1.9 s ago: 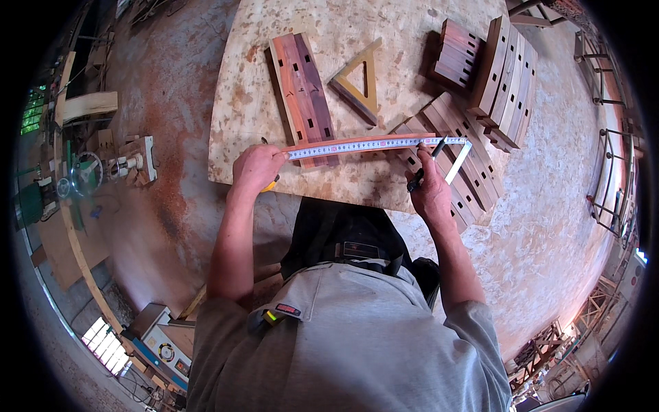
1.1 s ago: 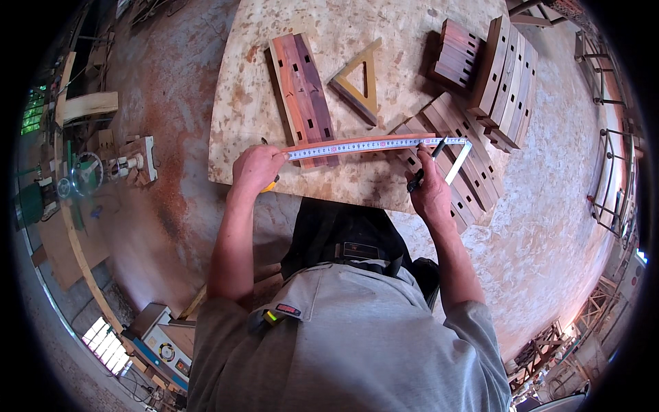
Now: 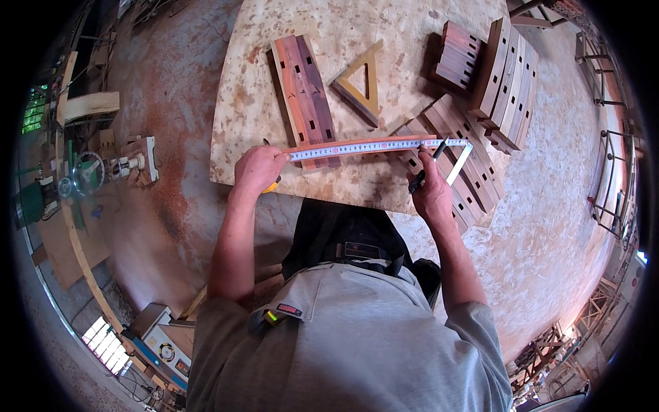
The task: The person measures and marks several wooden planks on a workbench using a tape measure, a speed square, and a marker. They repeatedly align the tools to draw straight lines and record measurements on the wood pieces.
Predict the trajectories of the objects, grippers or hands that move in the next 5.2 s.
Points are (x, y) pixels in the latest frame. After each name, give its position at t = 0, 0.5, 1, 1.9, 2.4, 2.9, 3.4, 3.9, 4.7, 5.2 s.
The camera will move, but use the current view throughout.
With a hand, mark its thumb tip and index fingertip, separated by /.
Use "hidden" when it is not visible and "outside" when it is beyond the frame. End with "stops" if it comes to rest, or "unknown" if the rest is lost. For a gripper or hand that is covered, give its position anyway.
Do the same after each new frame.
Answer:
yellow tape measure: (350, 148) (350, 149) (351, 148) (363, 147) (365, 147) (363, 147) (355, 149) (364, 147) (349, 154) (342, 154)
black marker pen: (429, 165) (429, 165) (429, 165) (424, 166) (425, 165) (427, 166) (434, 167) (465, 158) (454, 162) (449, 160)
left hand: (287, 157)/(278, 162) (287, 157)/(278, 162) (287, 157)/(278, 163) (283, 157)/(274, 163) (283, 157)/(273, 162) (284, 157)/(274, 163) (286, 157)/(278, 163) (284, 158)/(275, 163) (256, 172)/(250, 178) (249, 173)/(245, 178)
right hand: (411, 177)/(421, 154) (412, 177)/(421, 154) (412, 177)/(421, 153) (409, 178)/(417, 157) (409, 179)/(418, 156) (412, 179)/(420, 154) (412, 177)/(425, 151) (443, 162)/(459, 140) (433, 163)/(448, 145) (428, 161)/(442, 142)

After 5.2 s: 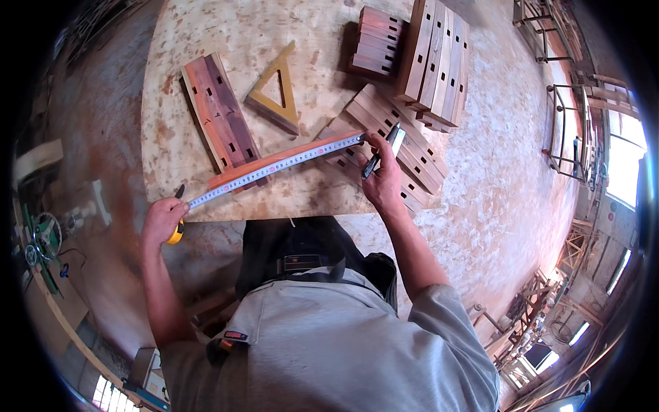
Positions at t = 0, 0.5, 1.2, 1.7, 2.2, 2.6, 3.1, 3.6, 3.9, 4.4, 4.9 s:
black marker pen: (381, 151) (377, 151) (379, 152) (380, 151) (384, 151) (407, 149) (385, 141) (367, 140) (366, 138) (365, 139) (353, 145)
left hand: (185, 207)/(182, 213) (189, 203)/(186, 208) (208, 191)/(207, 192) (207, 190)/(209, 189) (209, 191)/(210, 189) (209, 191)/(209, 191) stops
right hand: (359, 158)/(370, 135) (359, 158)/(366, 134) (357, 160)/(366, 134) (358, 160)/(367, 134) (365, 156)/(373, 136) (393, 140)/(392, 128) (370, 130)/(368, 132) (345, 131)/(345, 130) (343, 130)/(342, 130) (342, 131)/(340, 132) (323, 140)/(324, 143)

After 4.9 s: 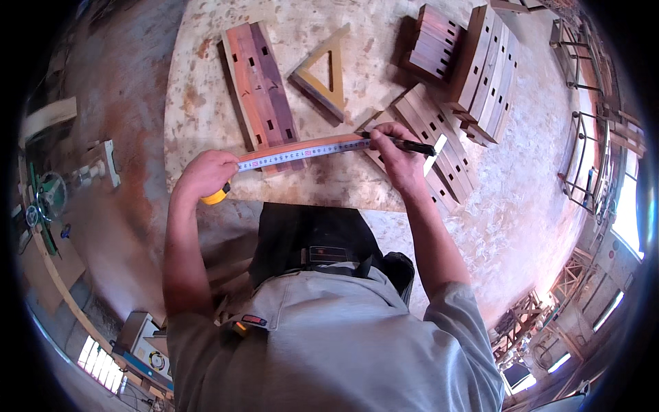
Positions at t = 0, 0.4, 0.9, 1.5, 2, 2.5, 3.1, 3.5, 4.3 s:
yellow tape measure: (297, 154) (294, 155) (293, 155) (292, 156) (292, 154) (292, 155) (306, 162) (331, 152) (332, 174)
black marker pen: (399, 143) (384, 140) (380, 139) (379, 139) (379, 139) (379, 139) (435, 163) (347, 181) (412, 179)
left hand: (234, 168)/(234, 169) (232, 168)/(235, 168) (231, 168)/(234, 169) (232, 168)/(234, 168) (231, 168)/(234, 168) (232, 168)/(235, 169) (235, 182)/(236, 184) (325, 188)/(334, 185) (223, 164)/(222, 152)
right hand: (371, 133)/(370, 136) (349, 138)/(353, 137) (346, 139)/(350, 138) (343, 141)/(349, 139) (342, 142)/(347, 140) (342, 142)/(347, 141) (431, 140)/(400, 151) (329, 180)/(327, 177) (404, 186)/(406, 184)

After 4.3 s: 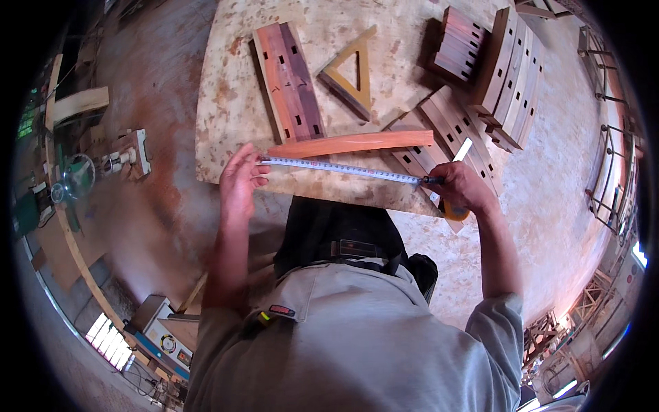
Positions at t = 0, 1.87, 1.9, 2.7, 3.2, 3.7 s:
yellow tape measure: (355, 171) (361, 146) (361, 145) (354, 178) (348, 154) (368, 165)
black marker pen: (435, 180) (419, 141) (420, 141) (395, 182) (366, 171) (420, 164)
left hand: (250, 156)/(251, 145) (265, 153)/(264, 161) (265, 153)/(264, 161) (270, 166)/(272, 168) (340, 173)/(351, 164) (278, 199)/(278, 188)
right hand: (426, 187)/(429, 185) (426, 147)/(424, 140) (426, 147)/(424, 140) (397, 188)/(397, 181) (354, 177)/(350, 171) (402, 152)/(392, 161)

